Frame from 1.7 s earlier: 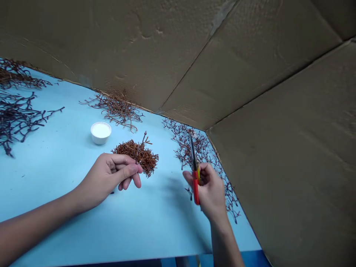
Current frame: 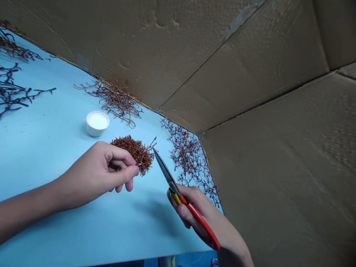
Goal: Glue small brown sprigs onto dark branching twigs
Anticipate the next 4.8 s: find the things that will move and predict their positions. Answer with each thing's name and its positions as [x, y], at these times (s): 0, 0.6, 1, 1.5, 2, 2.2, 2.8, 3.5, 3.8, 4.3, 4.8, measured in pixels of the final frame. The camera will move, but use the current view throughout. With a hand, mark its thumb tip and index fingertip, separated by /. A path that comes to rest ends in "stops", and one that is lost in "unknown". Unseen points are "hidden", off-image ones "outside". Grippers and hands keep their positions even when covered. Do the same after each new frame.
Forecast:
right hand: [176, 208]/[180, 213] [177, 209]/[180, 215] [176, 208]/[179, 214] [174, 210]/[177, 214] [172, 210]/[176, 213] [173, 210]/[176, 213] [172, 208]/[176, 213] [172, 206]/[177, 212] [169, 206]/[176, 211] [174, 212]/[177, 213] [175, 210]/[176, 211]

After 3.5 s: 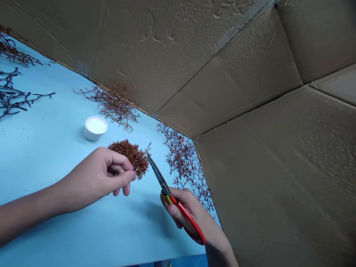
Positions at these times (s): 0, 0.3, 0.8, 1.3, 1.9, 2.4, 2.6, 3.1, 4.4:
scissors with red and yellow handles: [169, 194] [169, 195] [167, 197] [170, 196] [168, 195] [168, 196] [168, 195] [168, 197] [171, 201]
right hand: [167, 208]/[172, 214] [165, 207]/[171, 213] [169, 213]/[172, 215] [170, 211]/[171, 213] [167, 209]/[169, 213] [166, 211]/[170, 214] [166, 209]/[170, 213] [168, 212]/[169, 215] [177, 213]/[173, 224]

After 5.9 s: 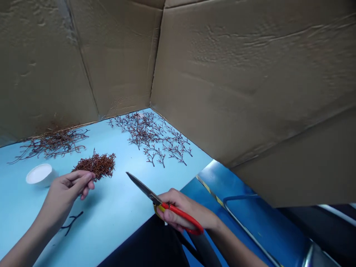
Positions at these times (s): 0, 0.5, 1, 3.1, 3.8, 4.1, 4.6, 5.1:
scissors with red and yellow handles: [160, 204] [172, 212] [173, 205] hidden [114, 206] [103, 172] [107, 157] [107, 155]
dark branching twig with brown sprigs: [93, 163] [122, 134] hidden hidden hidden hidden hidden hidden
left hand: [95, 172]/[95, 176] [126, 131]/[123, 132] [125, 139]/[124, 139] [36, 197]/[35, 227] [41, 199]/[38, 230] [73, 211]/[74, 225] [69, 195]/[72, 205] [69, 192]/[72, 194]
right hand: [162, 214]/[170, 220] [178, 227]/[180, 232] [176, 217]/[178, 222] unknown

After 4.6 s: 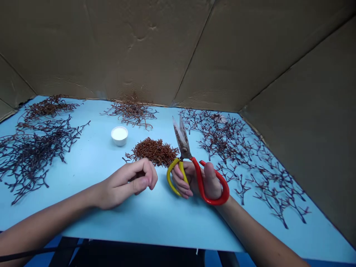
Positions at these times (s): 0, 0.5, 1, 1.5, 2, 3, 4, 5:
scissors with red and yellow handles: [187, 157] [189, 155] [198, 156] [213, 159] [192, 166] [177, 172] [177, 173] [186, 159]
left hand: [153, 180]/[149, 189] [148, 173]/[147, 176] [147, 191]/[146, 191] [149, 165]/[143, 168] [139, 107]/[155, 113] [148, 160]/[148, 157] [147, 158]/[149, 154] [149, 160]/[145, 160]
right hand: [211, 160]/[184, 180] [215, 157]/[184, 177] [219, 162]/[190, 177] [240, 167]/[199, 179] [183, 172]/[188, 177] [173, 172]/[187, 170] [170, 177]/[188, 175] [178, 165]/[192, 169]

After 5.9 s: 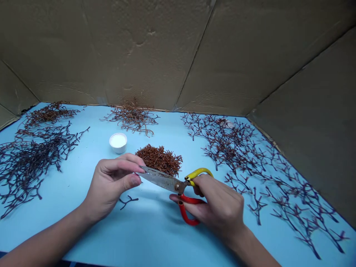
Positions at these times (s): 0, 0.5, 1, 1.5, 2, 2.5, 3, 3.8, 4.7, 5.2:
right hand: [177, 186]/[190, 190] [186, 183]/[197, 186] [186, 184]/[197, 187] [174, 191]/[192, 189] [174, 193]/[193, 188] [183, 190]/[196, 185] [187, 190]/[197, 185] [188, 186]/[196, 187] [175, 191]/[195, 190] [182, 194]/[198, 190]

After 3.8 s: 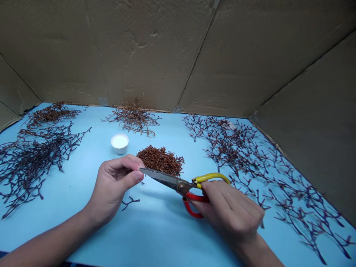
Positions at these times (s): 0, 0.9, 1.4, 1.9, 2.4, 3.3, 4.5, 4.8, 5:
scissors with red and yellow handles: [184, 187] [184, 190] [185, 190] [182, 189] [184, 188] [188, 195] [185, 191] [207, 172] [212, 190]
left hand: [146, 172]/[139, 174] [148, 176]/[142, 173] [149, 179]/[143, 175] [148, 174]/[141, 171] [149, 177]/[143, 174] [146, 183]/[140, 181] [145, 177]/[139, 180] [135, 167]/[128, 181] [125, 167]/[121, 192]
right hand: [191, 188]/[199, 189] [178, 193]/[197, 192] [184, 195]/[200, 192] [187, 190]/[198, 193] [190, 187]/[199, 193] [183, 192]/[198, 198] [185, 190]/[197, 197] [196, 177]/[215, 193] [212, 195]/[221, 208]

